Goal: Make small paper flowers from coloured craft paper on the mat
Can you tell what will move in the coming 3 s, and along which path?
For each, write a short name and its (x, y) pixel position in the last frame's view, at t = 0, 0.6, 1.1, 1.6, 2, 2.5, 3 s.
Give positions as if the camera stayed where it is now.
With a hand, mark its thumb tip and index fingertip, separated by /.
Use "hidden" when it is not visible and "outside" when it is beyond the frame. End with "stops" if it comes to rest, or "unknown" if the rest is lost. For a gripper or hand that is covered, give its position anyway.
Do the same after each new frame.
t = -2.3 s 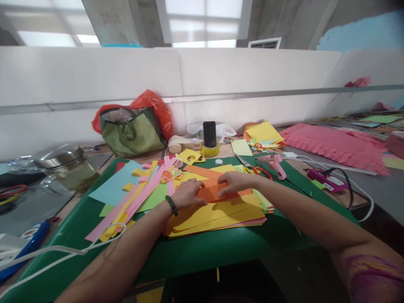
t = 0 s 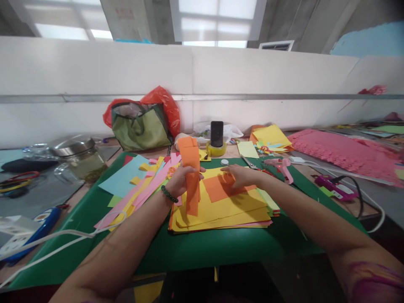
orange rectangular paper sheet: (222, 187) (229, 187) (236, 171) (237, 162) (238, 154) stops
wide orange paper strip: (192, 175) (192, 184) (194, 189) (196, 191) (202, 192) (223, 157) (238, 187)
bunch of orange paper strips: (191, 173) (191, 186) (192, 191) (195, 193) (200, 195) (206, 189) (222, 184)
left hand: (197, 169)/(199, 165) (205, 175)/(201, 175) (208, 177)/(204, 178) (212, 181)/(208, 179) (218, 183)/(214, 183) (221, 184)/(218, 184) (217, 171)/(212, 167)
right hand: (231, 192)/(220, 173) (230, 191)/(224, 175) (234, 164)/(238, 162) unknown

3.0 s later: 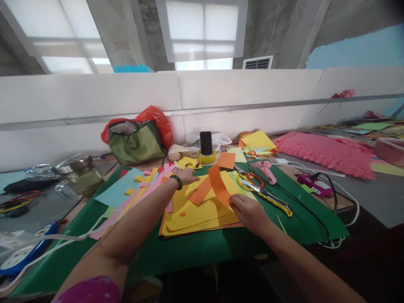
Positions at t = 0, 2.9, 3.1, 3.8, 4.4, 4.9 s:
wide orange paper strip: (222, 190) (260, 222) (251, 227) (219, 246) (226, 217) (192, 212)
left hand: (205, 177)/(201, 174) (240, 221)/(264, 202) (238, 223)/(256, 198) (234, 226)/(228, 190) (217, 222)/(223, 202) (216, 204)/(217, 207)
right hand: (234, 201)/(231, 208) (311, 240)/(301, 219) (252, 224)/(255, 226) unknown

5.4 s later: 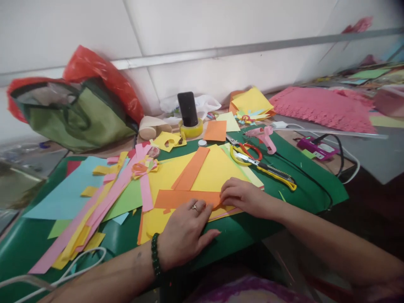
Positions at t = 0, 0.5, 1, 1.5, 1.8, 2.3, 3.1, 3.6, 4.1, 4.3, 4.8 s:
left hand: (219, 231)/(214, 206) (213, 225)/(216, 199) (213, 225)/(216, 201) (216, 224)/(214, 199) (217, 224)/(213, 198) (218, 224)/(215, 200) (216, 222)/(215, 199) (218, 222)/(214, 199) (218, 223)/(214, 198) (217, 223)/(213, 198) (218, 226)/(215, 200)
right hand: (222, 201)/(221, 204) (217, 195)/(220, 198) (215, 194)/(219, 196) (215, 197)/(219, 196) (214, 198)/(220, 195) (213, 198)/(220, 195) (222, 193)/(223, 190) (219, 193)/(222, 190) (219, 193)/(222, 191) (219, 194)/(222, 191) (219, 195)/(218, 187)

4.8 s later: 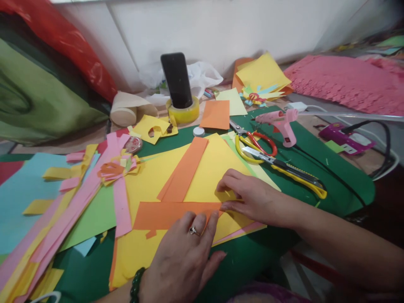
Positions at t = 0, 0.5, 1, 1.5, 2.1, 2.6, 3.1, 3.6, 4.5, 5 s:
wide orange paper strip: (177, 214) (180, 213) (180, 214) (178, 214) (196, 211) (180, 179) (217, 230) (206, 180) stops
left hand: (222, 250)/(217, 213) (215, 253)/(214, 224) (215, 257)/(213, 228) (216, 254)/(209, 238) (191, 218)/(193, 197) (193, 227)/(163, 170) (194, 230)/(209, 226) (193, 220)/(198, 224) (192, 219)/(205, 210) (191, 217)/(203, 208)
right hand: (221, 204)/(220, 194) (224, 201)/(220, 192) (218, 207)/(219, 190) (217, 206)/(219, 194) (222, 219)/(220, 210) (210, 209)/(220, 211) (221, 225)/(210, 225) (208, 211)/(220, 218) (210, 205)/(226, 214) (210, 206)/(226, 214)

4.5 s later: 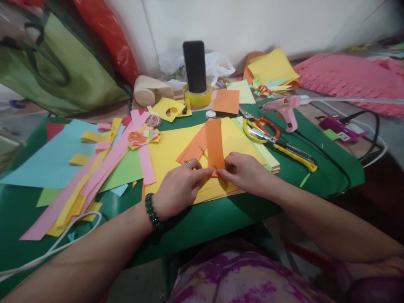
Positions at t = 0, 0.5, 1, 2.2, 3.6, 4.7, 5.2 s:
wide orange paper strip: (215, 147) (215, 148) (213, 150) (215, 153) (199, 184) (210, 204) (206, 207)
left hand: (203, 178)/(213, 174) (203, 176)/(212, 171) (205, 180)/(212, 181) (206, 182)/(210, 183) (211, 176)/(203, 185) (210, 170)/(210, 168) (211, 173)/(209, 168)
right hand: (218, 170)/(231, 175) (218, 171)/(231, 175) (218, 168)/(229, 172) (226, 178)/(222, 181) (207, 173)/(209, 146) (207, 170)/(212, 157) (208, 169)/(210, 160)

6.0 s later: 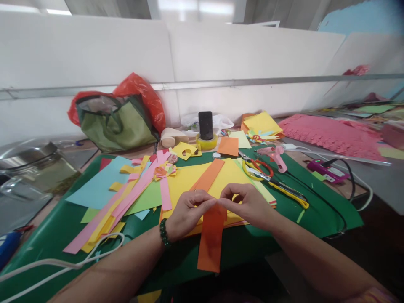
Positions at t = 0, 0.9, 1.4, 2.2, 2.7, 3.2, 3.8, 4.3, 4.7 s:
wide orange paper strip: (211, 236) (210, 223) (211, 230) (200, 227) (202, 223) (202, 227) (197, 228) (199, 224) (201, 223)
left hand: (219, 199)/(216, 211) (219, 196)/(218, 204) (217, 194)/(216, 207) (219, 196)/(213, 209) (220, 197)/(216, 206) (218, 194)/(215, 200) (216, 192)/(211, 204) (220, 197)/(215, 206) (222, 198)/(219, 203)
right hand: (216, 199)/(221, 205) (216, 198)/(222, 197) (216, 199)/(221, 192) (213, 195)/(225, 203) (213, 194)/(222, 201) (211, 200)/(221, 201) (212, 199)/(223, 209) (213, 194)/(223, 204) (215, 191)/(222, 201)

